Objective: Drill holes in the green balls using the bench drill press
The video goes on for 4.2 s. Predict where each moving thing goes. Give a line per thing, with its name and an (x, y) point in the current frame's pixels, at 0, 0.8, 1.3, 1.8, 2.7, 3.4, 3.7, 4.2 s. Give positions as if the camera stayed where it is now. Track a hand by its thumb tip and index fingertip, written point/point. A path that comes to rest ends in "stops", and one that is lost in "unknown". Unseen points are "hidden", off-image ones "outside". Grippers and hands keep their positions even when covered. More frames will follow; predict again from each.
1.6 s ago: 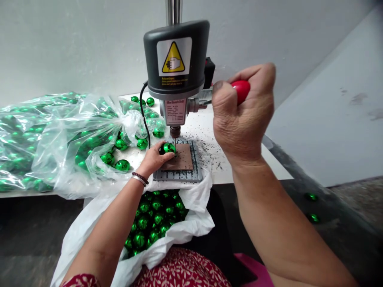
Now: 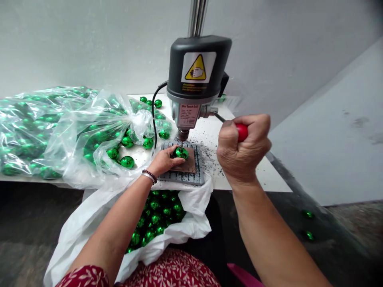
drill press lever with red knob: (241, 132) (255, 89) (256, 92) (253, 98) stops
shiny green ball: (127, 163) (127, 163) (128, 162) (145, 154) (170, 149) (178, 153) (177, 152) (176, 151)
left hand: (184, 161)/(181, 147) (181, 162)/(179, 152) (128, 158)/(128, 154) (148, 161)/(145, 147) (175, 153)/(170, 142) (180, 161)/(180, 145) (182, 156)/(178, 146) (181, 151)/(179, 149)
right hand: (228, 122)/(230, 125) (239, 81)/(240, 92) (237, 84)/(239, 91) (233, 90)/(240, 94) (235, 86)/(237, 94) (237, 87)/(240, 94) stops

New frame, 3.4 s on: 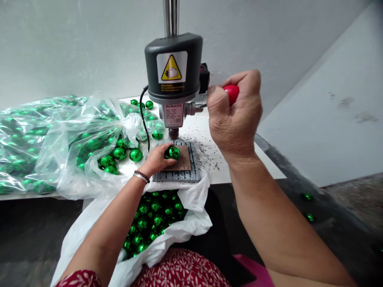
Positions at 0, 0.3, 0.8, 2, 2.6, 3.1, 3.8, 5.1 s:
drill press lever with red knob: (231, 94) (231, 95) (231, 95) (222, 129) (225, 120) (232, 90) (231, 96) (228, 97)
shiny green ball: (172, 153) (171, 152) (170, 151) (174, 153) (174, 154) (157, 196) hidden hidden
shiny green ball: (136, 155) (136, 155) (136, 155) (136, 155) (136, 155) (136, 155) (138, 153) (167, 150)
left hand: (174, 161)/(173, 145) (176, 156)/(172, 146) (174, 150)/(173, 149) (179, 159)/(174, 146) (179, 160)/(175, 148) (151, 183)/(153, 171) (143, 157)/(138, 149) (172, 150)/(170, 145)
right hand: (214, 84)/(219, 91) (214, 86)/(219, 92) (213, 85)/(219, 91) (210, 120)/(214, 122) (210, 113)/(215, 116) (212, 88)/(220, 89) (212, 92)/(220, 93) (210, 87)/(217, 94)

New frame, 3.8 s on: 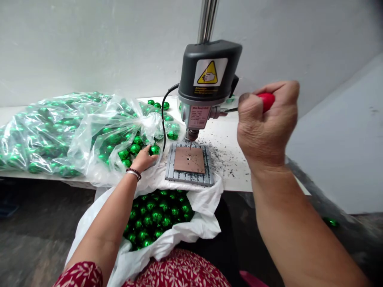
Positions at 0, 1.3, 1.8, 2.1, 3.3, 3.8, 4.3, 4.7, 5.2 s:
drill press lever with red knob: (266, 101) (262, 102) (264, 102) (264, 103) (244, 142) (267, 79) (269, 87) (270, 88) (266, 85)
shiny green ball: (154, 150) (182, 149) (186, 151) (188, 154) hidden (188, 159) hidden hidden hidden
shiny green ball: (126, 163) (126, 163) (126, 163) (126, 163) (126, 163) (126, 163) (130, 164) (132, 164) (160, 152)
left hand: (157, 155)/(153, 147) (188, 150)/(186, 146) (192, 155)/(187, 146) (193, 159)/(186, 146) unknown
right hand: (245, 96)/(254, 97) (245, 91)/(249, 98) (249, 88)/(251, 97) (251, 89)/(251, 97) (231, 136)/(234, 137) (247, 75)/(253, 80) (251, 83)/(252, 86) (250, 82)/(252, 86) (249, 80)/(251, 83)

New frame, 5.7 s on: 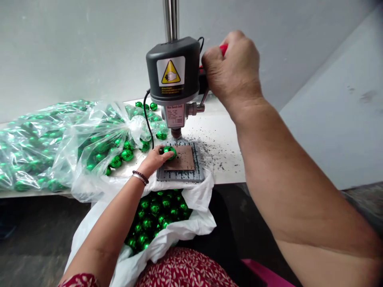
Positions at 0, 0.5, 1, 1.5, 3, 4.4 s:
drill press lever with red knob: (224, 50) (223, 49) (225, 49) (232, 74) (229, 71) (229, 69)
shiny green ball: (169, 153) (173, 152) (178, 152) (178, 153) (175, 155) hidden
shiny green ball: (127, 155) (127, 155) (127, 155) (127, 155) (127, 155) (150, 156)
left hand: (173, 153)/(169, 149) (176, 158)/(172, 147) (183, 159)/(178, 145) (184, 160)/(178, 147) (182, 163)/(179, 151) (148, 153)/(153, 154)
right hand: (211, 48)/(213, 55) (213, 46)/(213, 53) (214, 48)/(214, 55) (220, 72)/(223, 75) (211, 70)/(218, 78) (211, 67)/(220, 71)

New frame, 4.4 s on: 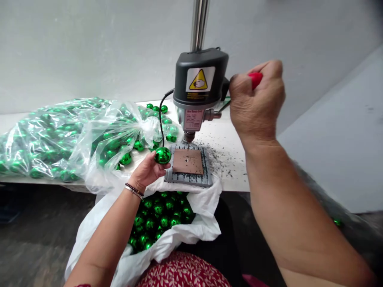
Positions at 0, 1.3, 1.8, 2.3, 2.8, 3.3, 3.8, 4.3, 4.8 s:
drill press lever with red knob: (255, 80) (254, 79) (249, 118) (244, 131) (239, 140) (253, 80) (256, 78) (257, 80) (255, 81)
shiny green ball: (163, 155) (187, 155) (187, 156) (188, 156) (188, 156) (187, 157) hidden hidden hidden
shiny green ball: (139, 146) (139, 146) (139, 146) (139, 146) (139, 146) (139, 146) (144, 148) (149, 150) (157, 150)
left hand: (162, 152)/(164, 154) (193, 161)/(187, 149) (193, 162)/(187, 149) (192, 162)/(188, 149) (193, 162)/(189, 149) (192, 164)/(188, 152) (143, 155)/(145, 153) (152, 155)/(149, 147) (150, 140)/(159, 143)
right hand: (236, 76)/(245, 80) (236, 74)/(248, 78) (239, 108)/(241, 113) (233, 121)/(236, 125) (226, 133)/(230, 134) (234, 78)/(240, 86) (238, 70)/(242, 80) (238, 75)/(242, 82) (234, 76)/(244, 82)

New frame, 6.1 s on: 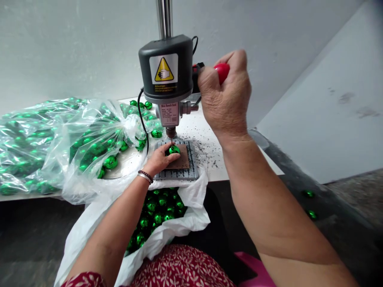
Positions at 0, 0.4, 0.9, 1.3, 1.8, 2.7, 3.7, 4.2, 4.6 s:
drill press lever with red knob: (221, 73) (224, 89) (220, 112) (217, 123) (222, 101) (227, 75) (224, 82) stops
shiny green ball: (110, 163) (110, 163) (110, 163) (110, 163) (110, 163) (113, 164) (144, 151) (164, 153) (166, 154)
left hand: (179, 155)/(175, 143) (179, 155)/(174, 144) (179, 155)/(175, 146) (179, 156)/(175, 147) (179, 157)/(174, 148) (111, 158)/(114, 159) (144, 147)/(145, 151) (165, 151)/(165, 145) (169, 161)/(166, 146)
right hand: (204, 67)/(216, 72) (208, 85)/(215, 88) (208, 105)/(211, 109) (204, 113)/(209, 116) (207, 94)/(210, 99) (209, 75)/(210, 78) (207, 78)/(214, 80) (198, 77)/(216, 78) (200, 75)/(217, 77)

